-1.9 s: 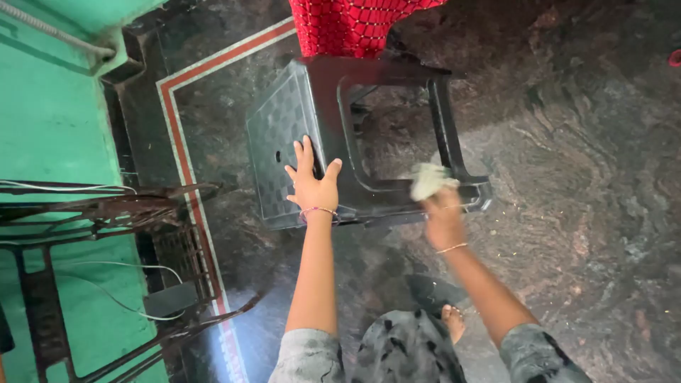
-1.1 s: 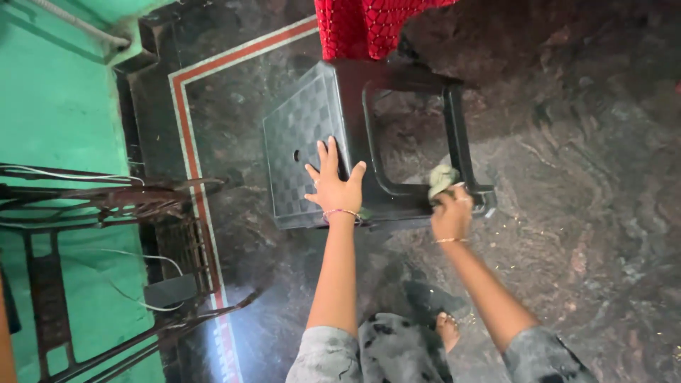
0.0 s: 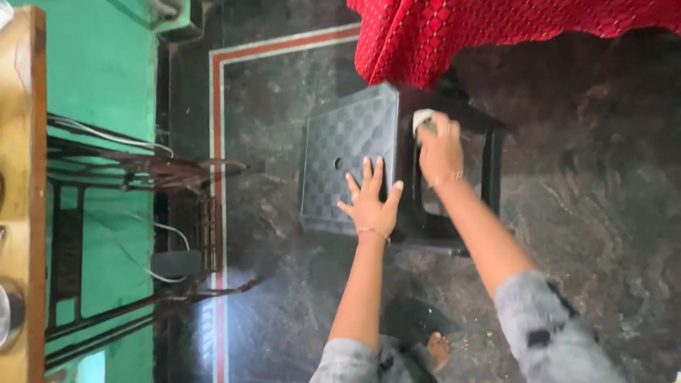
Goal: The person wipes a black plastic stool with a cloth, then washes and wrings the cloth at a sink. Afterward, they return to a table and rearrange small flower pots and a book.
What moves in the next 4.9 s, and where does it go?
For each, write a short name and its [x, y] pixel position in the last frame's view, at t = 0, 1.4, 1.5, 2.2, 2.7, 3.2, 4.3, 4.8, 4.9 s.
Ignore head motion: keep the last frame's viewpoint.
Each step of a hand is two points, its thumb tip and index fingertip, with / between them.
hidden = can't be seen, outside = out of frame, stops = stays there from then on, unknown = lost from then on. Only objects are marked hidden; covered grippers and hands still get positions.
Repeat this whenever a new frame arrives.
black plastic stool: [394, 170] [407, 207] [406, 212] [385, 187] [378, 189] [362, 182] stops
green camouflage cloth: [425, 121] hidden hidden hidden [385, 180] [422, 118] [401, 99] [382, 104] [357, 111]
left hand: [402, 186]/[379, 159] [339, 218]/[307, 210] [328, 217]/[297, 224] [410, 184]/[375, 156] [363, 183]/[353, 161] [368, 186]/[340, 157] [340, 195]/[314, 165] [346, 195]/[319, 166] [346, 194]/[318, 165]
right hand: [428, 143]/[416, 128] [409, 133]/[437, 140] [409, 143]/[433, 153] [410, 190]/[421, 203] [374, 212]/[372, 188] [414, 135]/[412, 115] [425, 138]/[419, 125] [376, 115]/[374, 96] [357, 128]/[352, 115]

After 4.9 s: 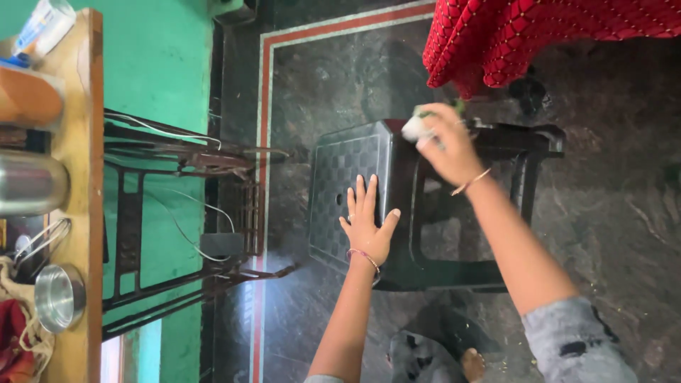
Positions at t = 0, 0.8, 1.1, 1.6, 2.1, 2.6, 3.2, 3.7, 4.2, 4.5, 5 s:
black plastic stool: [417, 204] [424, 194] [421, 200] [430, 211] [431, 215] [433, 217] [447, 216] [443, 208] [436, 212] [444, 230] [443, 283]
green camouflage cloth: [426, 124] [414, 129] [416, 246] [429, 259] [439, 274] [535, 253] [538, 183] [534, 159] [531, 239] [516, 147] hidden
left hand: [400, 214]/[373, 177] [397, 197]/[379, 169] [389, 192]/[379, 170] [414, 199]/[383, 171] [406, 199]/[377, 171] [410, 219]/[372, 180] [400, 225]/[372, 183] [406, 221]/[376, 179] [422, 221]/[387, 181] [432, 244]/[405, 196] [412, 328]/[404, 274]
right hand: [422, 144]/[419, 128] [415, 150]/[406, 135] [425, 259]/[415, 250] [434, 285]/[423, 271] [435, 297]/[431, 285] [534, 270]/[531, 256] [538, 204]/[527, 192] [533, 179]/[521, 168] [532, 261]/[518, 246] [502, 170]/[506, 147] [438, 195]/[458, 203]

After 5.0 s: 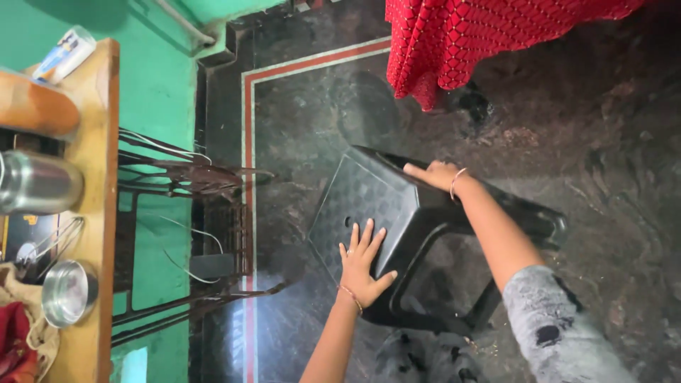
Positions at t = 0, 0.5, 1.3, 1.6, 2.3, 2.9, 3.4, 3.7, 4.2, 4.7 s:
black plastic stool: [420, 239] [420, 203] [430, 194] [435, 198] [440, 196] [436, 202] [443, 201] [449, 198] [455, 208] [433, 210]
green camouflage cloth: hidden hidden [433, 180] [461, 109] [432, 111] [416, 122] [527, 168] [527, 183] [522, 251] [506, 233]
left hand: [396, 278]/[384, 231] [399, 201]/[370, 172] [413, 189]/[407, 164] [418, 194]/[411, 171] [432, 207]/[406, 174] [420, 212]/[397, 178] [421, 211]/[399, 178] [425, 204]/[400, 174] [440, 207]/[415, 178] [424, 200]/[392, 180]
right hand: [407, 166]/[426, 174] [405, 209]/[420, 208] [426, 217]/[425, 198] [450, 142]/[452, 133] [452, 137]/[446, 122] [456, 152]/[438, 133] [531, 170]/[530, 153] [533, 214]/[526, 190] [501, 277]/[508, 260] [494, 266]/[494, 243]

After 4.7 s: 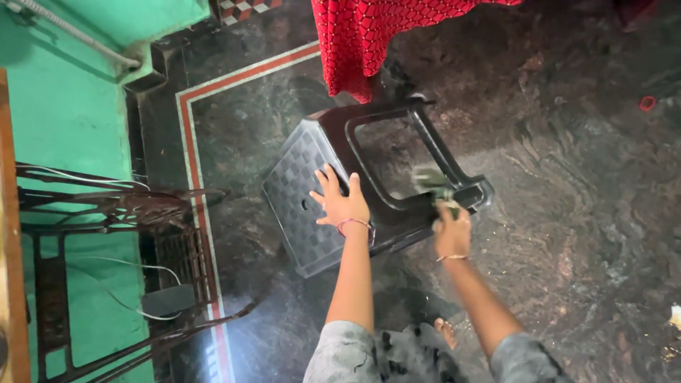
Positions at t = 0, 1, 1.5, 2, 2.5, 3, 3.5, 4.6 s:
black plastic stool: [367, 183] [385, 172] [431, 154] [438, 150] [442, 151] [469, 136] [512, 84] [503, 92]
green camouflage cloth: [436, 189] [457, 153] [518, 139] [449, 129] [406, 90] [526, 109] [586, 51] [587, 107]
left hand: [356, 176]/[326, 164] [374, 216]/[335, 192] [448, 203]/[413, 160] [437, 203]/[411, 156] [437, 206]/[405, 159] [468, 180]/[449, 132] [508, 107]/[505, 67] [496, 111]/[491, 89]
right hand: [433, 221]/[428, 201] [451, 169]/[446, 153] [522, 126]/[525, 100] [446, 144]/[437, 122] [406, 119]/[400, 102] [490, 156]/[509, 115] [542, 84]/[572, 45] [599, 98]/[591, 83]

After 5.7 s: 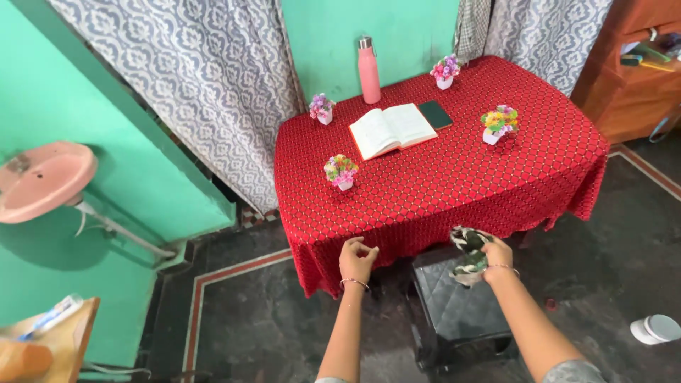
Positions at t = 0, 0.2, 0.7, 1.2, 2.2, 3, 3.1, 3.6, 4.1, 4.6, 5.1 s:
green camouflage cloth: [470, 255] [452, 224] [444, 196] [442, 174] [468, 202] [440, 207] [437, 205] [430, 224] [430, 210] [433, 195] [429, 207]
left hand: [376, 248]/[369, 252] [396, 224]/[394, 227] [426, 175]/[429, 176] [409, 168]/[415, 167] [395, 190]/[391, 188] [416, 199]/[422, 200] [409, 193]/[416, 194] [409, 191]/[402, 190] [394, 178]/[392, 176] [355, 186]/[364, 184] [353, 181]/[355, 185]
right hand: [482, 248]/[478, 231] [468, 212]/[463, 206] [459, 174]/[455, 170] [458, 170]/[452, 166] [506, 147]/[491, 160] [477, 168]/[472, 173] [477, 165]/[473, 169] [434, 191]/[431, 191] [431, 179]/[429, 183] [468, 155]/[465, 152] [464, 170]/[467, 169]

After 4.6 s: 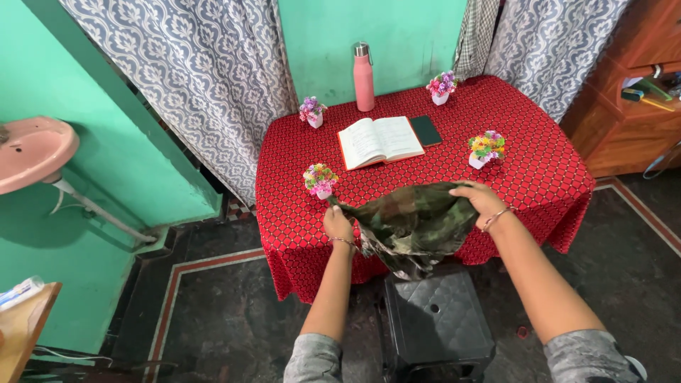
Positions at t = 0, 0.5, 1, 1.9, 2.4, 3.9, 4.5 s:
green camouflage cloth: [413, 226] [407, 238] [408, 262] [420, 243] [411, 261] [296, 281] [118, 298]
left hand: [335, 205]/[345, 204] [333, 202]/[334, 205] [378, 206]/[367, 210] [388, 253]/[385, 246] [411, 239]/[395, 211] [205, 292]/[192, 297] [154, 265]/[143, 246]
right hand: [452, 190]/[449, 186] [446, 204]/[451, 202] [439, 242]/[432, 225] [446, 188]/[436, 189] [409, 225]/[405, 218] [292, 251]/[280, 239] [124, 260]/[123, 247]

